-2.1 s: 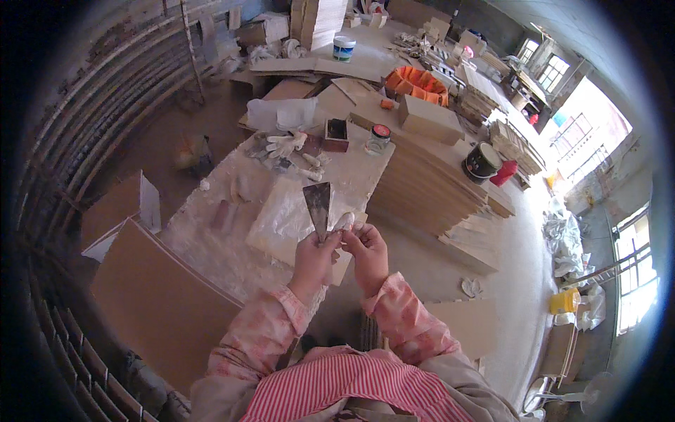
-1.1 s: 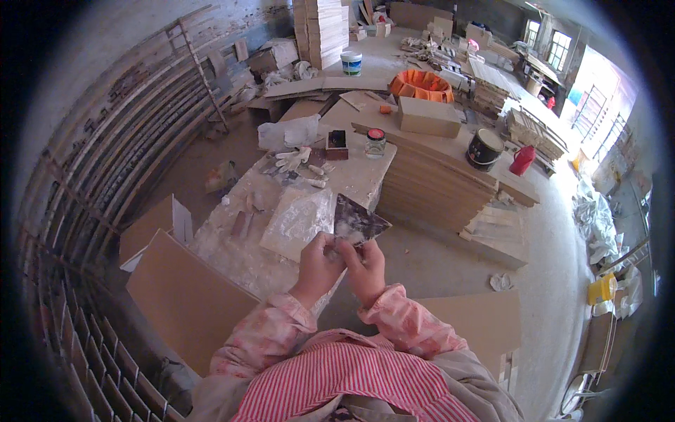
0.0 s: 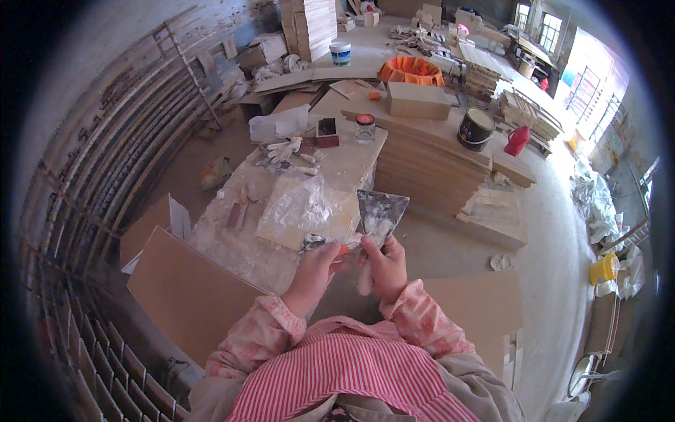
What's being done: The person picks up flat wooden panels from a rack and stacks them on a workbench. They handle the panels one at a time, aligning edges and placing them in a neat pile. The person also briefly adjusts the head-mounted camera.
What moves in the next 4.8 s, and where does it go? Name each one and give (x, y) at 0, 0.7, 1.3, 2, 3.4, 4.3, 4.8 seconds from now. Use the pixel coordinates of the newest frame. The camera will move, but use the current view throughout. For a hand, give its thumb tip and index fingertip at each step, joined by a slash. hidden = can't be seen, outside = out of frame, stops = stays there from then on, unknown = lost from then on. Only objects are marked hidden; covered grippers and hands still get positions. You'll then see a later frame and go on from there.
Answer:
metal putty knife with pale handle: (374, 232) (359, 256) (358, 252) (395, 238) (362, 243) (332, 282) (337, 284)
white and orange finger guard: (349, 245) (357, 233) (361, 231) (357, 235) (343, 233) (265, 251) (263, 268)
left hand: (334, 245)/(344, 244) (346, 243)/(352, 243) (349, 240)/(355, 241) (348, 243)/(350, 241) (334, 247)/(340, 239) (262, 260)/(262, 257) (260, 276)/(259, 273)
right hand: (367, 238)/(364, 237) (376, 264)/(370, 246) (383, 261)/(376, 243) (396, 253)/(395, 236) (374, 256)/(369, 241) (336, 287)/(337, 284) (341, 291)/(342, 289)

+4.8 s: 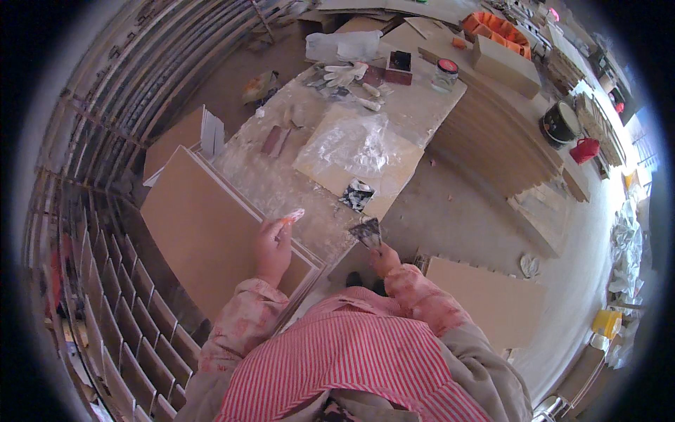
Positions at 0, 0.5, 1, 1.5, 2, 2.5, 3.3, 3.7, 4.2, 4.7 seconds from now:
metal putty knife with pale handle: (370, 238) (339, 239) (370, 244) (308, 142) (293, 136) stops
white and orange finger guard: (293, 216) (295, 217) (295, 218) (291, 214) (299, 214) (338, 243) (292, 302) (278, 326) (267, 337) (216, 328)
left hand: (287, 225)/(287, 221) (289, 226)/(290, 222) (289, 227)/(290, 223) (288, 225)/(286, 221) (302, 232)/(302, 217) (341, 258)/(338, 247) (295, 325)/(294, 318) (280, 349)/(276, 340) (268, 362)/(264, 359) (221, 355)/(211, 351)
right hand: (373, 250)/(375, 248) (361, 258)/(347, 238) (364, 256)/(366, 259) (327, 160)/(324, 164) (329, 228)/(335, 225) (347, 245)/(353, 243) (310, 304)/(312, 305) (284, 325)/(282, 318) (268, 331)/(264, 319) (219, 320)/(217, 311)

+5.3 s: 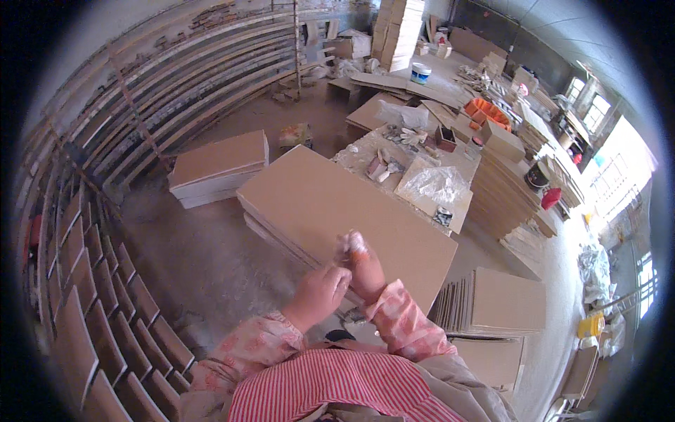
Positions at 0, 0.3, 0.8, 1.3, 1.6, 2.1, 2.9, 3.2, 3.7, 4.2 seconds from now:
metal putty knife with pale handle: (388, 172) (388, 172) (397, 180) (398, 142) (313, 180) (316, 166) (331, 161) (373, 156) (375, 162) (375, 162)
white and orange finger guard: (356, 246) (382, 191) (390, 166) (395, 151) (326, 177) hidden hidden (374, 146) (344, 227) (342, 232)
left hand: (349, 280)/(342, 277) (307, 248)/(300, 252) (307, 226)/(305, 218) (311, 227)/(308, 217) (311, 232)/(313, 218) (294, 237)/(307, 213) (295, 240)/(309, 214) (292, 238)/(306, 213) (300, 195)/(311, 179) (286, 187)/(289, 167)
right hand: (353, 238)/(339, 237) (379, 183)/(361, 180) (381, 182)/(390, 184) (393, 151)/(391, 148) (324, 173)/(316, 174) (308, 163)/(305, 161) (320, 150)/(315, 153) (369, 146)/(364, 153) (344, 218)/(359, 207) (344, 229)/(363, 219)

